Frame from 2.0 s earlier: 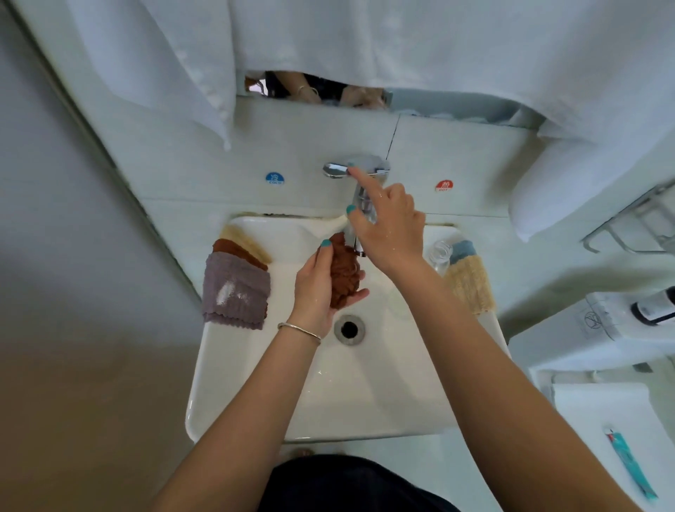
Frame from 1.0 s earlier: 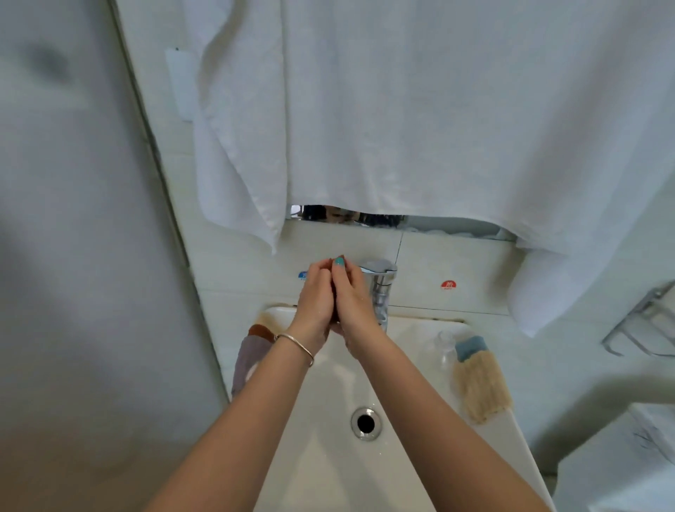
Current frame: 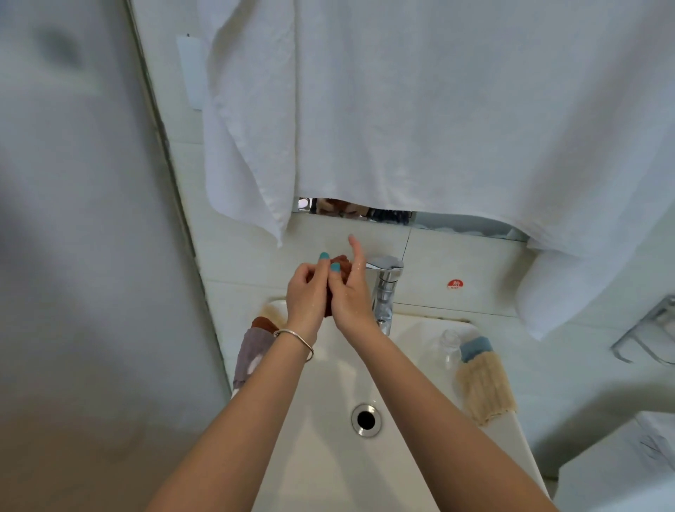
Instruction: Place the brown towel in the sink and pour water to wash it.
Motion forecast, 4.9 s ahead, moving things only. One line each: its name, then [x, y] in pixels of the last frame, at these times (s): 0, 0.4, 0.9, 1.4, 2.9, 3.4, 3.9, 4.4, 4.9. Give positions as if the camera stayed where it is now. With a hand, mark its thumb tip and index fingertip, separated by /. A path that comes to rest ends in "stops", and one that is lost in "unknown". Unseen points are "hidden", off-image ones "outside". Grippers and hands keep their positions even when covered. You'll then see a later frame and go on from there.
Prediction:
brown scalloped towel: [334, 280] hidden hidden hidden [382, 238] [427, 167] [498, 103] [481, 75] [456, 110]
left hand: [324, 254]/[329, 272] [321, 263]/[325, 283] [320, 268]/[327, 298] [311, 277]/[321, 311] [369, 225]/[377, 210] [430, 144]/[416, 141] [474, 69]/[476, 59] [423, 42]/[401, 57] [354, 62]/[357, 31]
right hand: [330, 263]/[341, 241] [330, 266]/[329, 280] [335, 272]/[330, 296] [325, 283]/[314, 311] [384, 235]/[399, 223] [445, 155]/[470, 142] [537, 61]/[535, 61] outside/[587, 13] [595, 72]/[560, 37]

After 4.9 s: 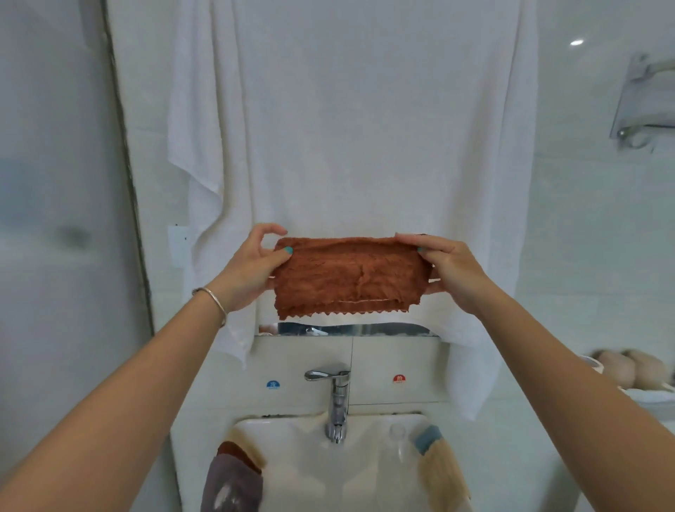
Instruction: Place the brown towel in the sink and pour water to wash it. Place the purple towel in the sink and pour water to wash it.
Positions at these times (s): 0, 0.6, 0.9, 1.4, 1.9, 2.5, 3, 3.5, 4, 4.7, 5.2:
brown scalloped towel: [351, 277] [357, 275] [408, 323] outside [467, 476] [449, 493] stops
purple scalloped towel: [232, 487] [232, 487] [232, 487] [232, 487] [232, 487] [232, 487] [232, 487] [228, 494] [222, 497] outside outside
left hand: [290, 251]/[290, 236] [308, 267]/[309, 243] [356, 322]/[358, 287] outside/[437, 472] [437, 499]/[431, 444] outside/[413, 475] [254, 489]/[261, 456] [213, 483]/[216, 457] [217, 479]/[197, 473] [295, 490]/[293, 485] outside
right hand: [422, 250]/[397, 238] [408, 264]/[400, 238] [466, 316]/[455, 284] [545, 502]/[523, 463] [504, 467]/[485, 438] [487, 476]/[470, 443] [297, 488]/[292, 463] [238, 486]/[240, 463] [259, 482]/[262, 476] [366, 508]/[367, 505] outside

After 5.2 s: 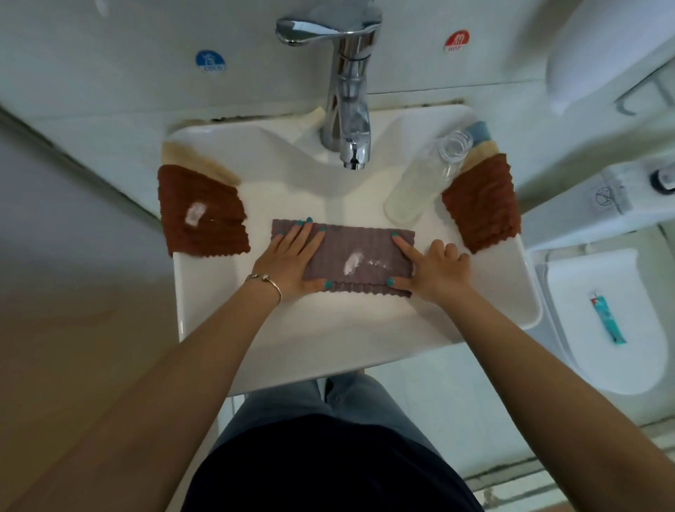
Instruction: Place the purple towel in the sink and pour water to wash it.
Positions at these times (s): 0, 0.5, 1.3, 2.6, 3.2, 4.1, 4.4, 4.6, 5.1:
clear plastic bottle: [425, 179] [428, 177] [434, 230] [447, 259] [439, 258] [454, 140] [441, 161] [431, 166] [423, 183]
right hand: [385, 278]/[396, 233] [386, 202]/[453, 181] [419, 269]/[447, 225] [462, 299]/[465, 248] [460, 298]/[459, 246] [407, 176]/[456, 143] [400, 189]/[443, 162] [395, 191]/[434, 164] [397, 224]/[433, 209]

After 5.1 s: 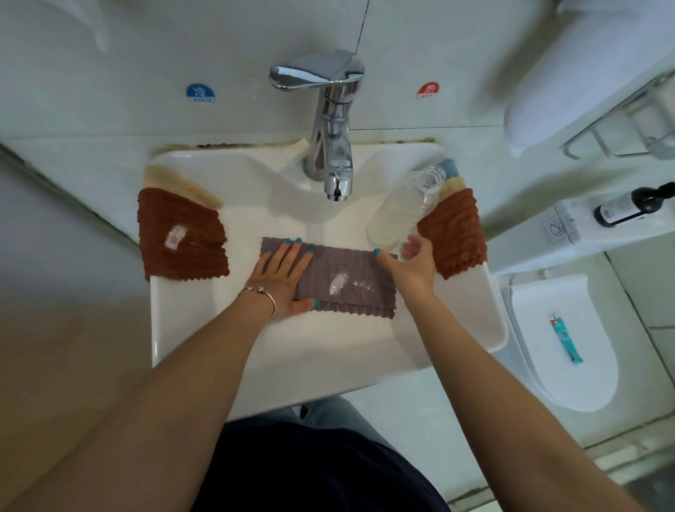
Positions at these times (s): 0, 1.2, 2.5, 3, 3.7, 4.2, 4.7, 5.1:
purple scalloped towel: [329, 278] [325, 283] [326, 283] [324, 283] [295, 302] [362, 304] [343, 306] [308, 296]
chrome faucet handle: [316, 73] [294, 80] [310, 58] [326, 61] stops
left hand: [316, 299]/[308, 248] [315, 307]/[300, 256] [314, 307]/[301, 256] [315, 306]/[300, 255] [288, 335]/[265, 279] [331, 319]/[318, 269] [315, 322]/[298, 264] [309, 317]/[278, 262]
right hand: [375, 250]/[407, 236] [253, 113]/[257, 88] [272, 96]/[283, 68] [338, 198]/[364, 165] [329, 308]/[330, 265] [398, 313]/[408, 270] [375, 319]/[386, 272] [342, 311]/[358, 263]

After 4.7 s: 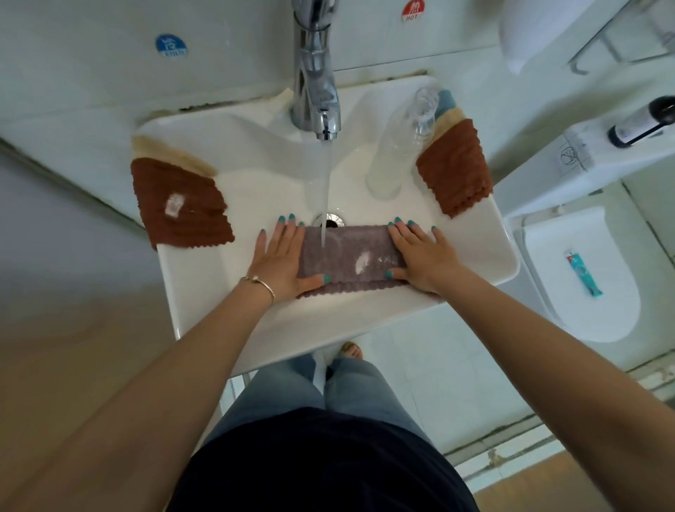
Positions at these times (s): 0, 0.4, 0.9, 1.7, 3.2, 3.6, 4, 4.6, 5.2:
purple scalloped towel: [351, 259] [315, 253] [284, 259] [343, 247] [314, 255] [319, 258] [320, 257] [321, 254] [341, 239]
left hand: [325, 277]/[301, 222] [318, 273]/[281, 223] [293, 276]/[254, 234] [347, 272]/[329, 219] [319, 277]/[287, 226] [323, 276]/[290, 228] [326, 274]/[287, 225] [326, 275]/[292, 218] [333, 266]/[329, 244]
right hand: [384, 268]/[391, 220] [350, 264]/[361, 215] [316, 261]/[317, 213] [378, 264]/[393, 214] [343, 271]/[354, 221] [329, 222]/[362, 173] [275, 93]/outside [334, 273]/[347, 218] [363, 258]/[365, 237]

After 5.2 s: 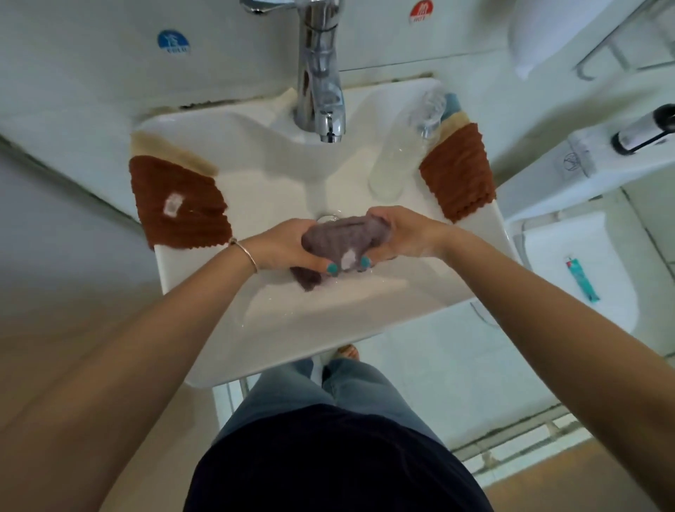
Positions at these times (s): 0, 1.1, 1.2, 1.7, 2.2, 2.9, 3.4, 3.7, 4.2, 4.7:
purple scalloped towel: [343, 243] [365, 269] [368, 270] [374, 263] [369, 256] [396, 255] [403, 199] [387, 179] [396, 259] [397, 257]
left hand: [334, 270]/[330, 247] [372, 203]/[376, 217] [373, 192]/[378, 213] [376, 177]/[385, 201] [370, 166]/[378, 197] [404, 152]/[418, 176] [389, 166]/[387, 183] [364, 143]/[375, 172] [400, 153]/[408, 179] [395, 149]/[407, 176]
right hand: [365, 262]/[368, 241] [370, 190]/[376, 214] [373, 184]/[379, 206] [379, 175]/[380, 206] [375, 180]/[382, 207] [412, 156]/[408, 181] [435, 158]/[446, 167] [388, 173]/[397, 198] [409, 146]/[409, 178] [404, 151]/[400, 185]

